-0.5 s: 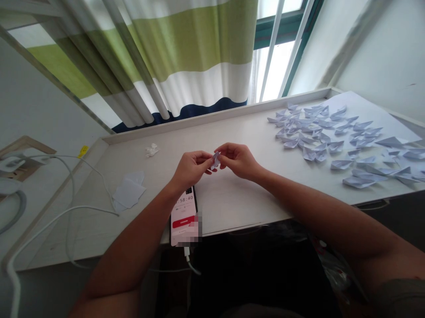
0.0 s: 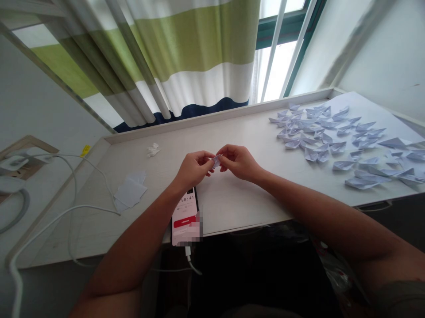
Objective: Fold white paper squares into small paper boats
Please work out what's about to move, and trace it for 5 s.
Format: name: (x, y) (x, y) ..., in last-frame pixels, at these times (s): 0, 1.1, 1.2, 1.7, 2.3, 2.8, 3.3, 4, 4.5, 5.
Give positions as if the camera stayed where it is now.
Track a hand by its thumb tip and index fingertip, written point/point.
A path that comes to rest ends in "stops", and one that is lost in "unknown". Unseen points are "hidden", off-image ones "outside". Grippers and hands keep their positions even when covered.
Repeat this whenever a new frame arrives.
small white paper boat: (216, 161) (217, 153) (215, 153) (215, 159) (218, 159) (242, 136) (275, 118) hidden hidden hidden
left hand: (221, 162)/(218, 161) (219, 160)/(216, 157) (218, 159)/(216, 156) (219, 165)/(218, 160) (216, 163)/(218, 158) (244, 134)/(245, 142) (267, 117)/(265, 121) (208, 133)/(206, 135) (99, 189)/(95, 188) (94, 180)/(102, 180)
right hand: (216, 158)/(216, 159) (225, 150)/(220, 149) (222, 156)/(218, 154) (218, 161)/(220, 164) (219, 161)/(218, 158) (243, 139)/(240, 141) (276, 120)/(273, 123) (245, 127)/(244, 128) (139, 203)/(127, 201) (125, 195)/(121, 196)

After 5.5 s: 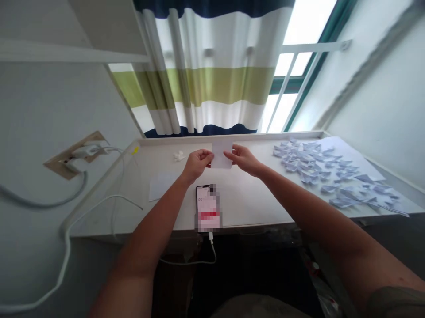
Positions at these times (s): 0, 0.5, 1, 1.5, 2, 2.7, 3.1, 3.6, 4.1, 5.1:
white paper square: (222, 155) (232, 159) (229, 159) (232, 162) (235, 167) (235, 170) (237, 169) (236, 163) (236, 168) (236, 170)
left hand: (218, 154)/(212, 157) (230, 159)/(223, 157) (228, 159)/(220, 158) (232, 162)/(224, 161) (234, 163)/(231, 161) (235, 168)/(231, 159) (238, 167)/(232, 168) (237, 164)/(232, 168) stops
right hand: (221, 154)/(220, 154) (238, 160)/(235, 161) (239, 161)/(243, 168) (243, 156)/(243, 160) (241, 162)/(238, 160) (239, 166)/(236, 165) (239, 165)/(237, 165) (240, 163)/(241, 162) (238, 164)/(237, 166) (241, 161)/(240, 169)

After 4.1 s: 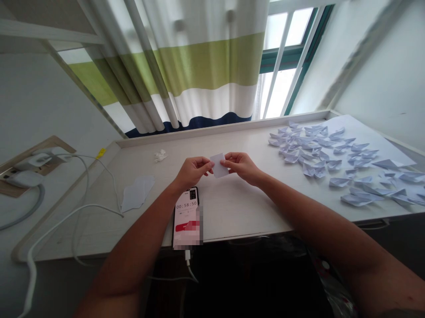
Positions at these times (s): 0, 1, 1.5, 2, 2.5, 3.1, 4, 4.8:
right hand: (218, 161)/(220, 163) (220, 157)/(223, 167) (219, 159)/(222, 172) (216, 162)/(222, 176) (217, 161)/(226, 176) (222, 160)/(220, 160) (218, 167)/(217, 161) (215, 168)/(217, 171)

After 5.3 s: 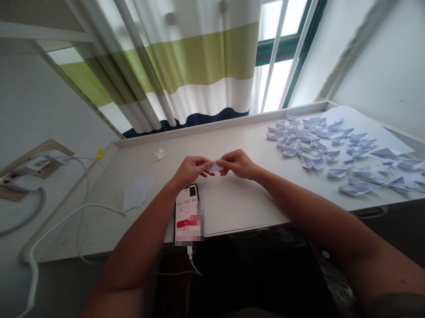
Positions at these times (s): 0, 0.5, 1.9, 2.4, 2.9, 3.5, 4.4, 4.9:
white paper square: (214, 166) (215, 171) (216, 166) (217, 165) (218, 165) (217, 163) (218, 158) (216, 163)

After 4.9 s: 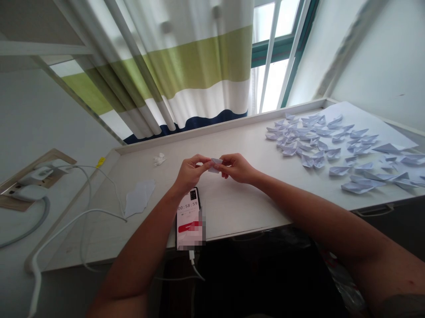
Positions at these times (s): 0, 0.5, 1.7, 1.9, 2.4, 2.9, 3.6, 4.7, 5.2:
left hand: (216, 162)/(214, 163) (212, 156)/(214, 164) (219, 165)/(210, 166) (220, 166)/(209, 165) (222, 170)/(213, 165) (219, 167)/(210, 162) (221, 166)/(218, 169) (216, 164)/(215, 163) (215, 163)/(213, 165)
right hand: (211, 166)/(218, 171) (211, 161)/(218, 166) (212, 163)/(218, 161) (213, 163)/(219, 162) (214, 167)/(225, 160) (213, 165)/(218, 161) (213, 164)/(219, 167) (213, 164)/(211, 162) (212, 166)/(210, 163)

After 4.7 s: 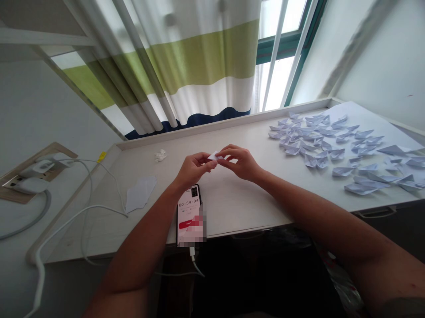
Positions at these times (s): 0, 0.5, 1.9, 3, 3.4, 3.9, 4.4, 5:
left hand: (219, 162)/(217, 160) (217, 161)/(216, 163) (217, 160)/(214, 160) (220, 161)/(215, 163) (220, 161)/(217, 162) (216, 156)/(213, 162) (216, 158)/(210, 155) (219, 160)/(217, 156)
right hand: (215, 162)/(213, 159) (215, 164)/(212, 161) (215, 160)/(216, 161) (214, 163)/(218, 165) (215, 162)/(221, 165) (213, 166)/(213, 164) (215, 168)/(212, 163) (217, 160)/(217, 160)

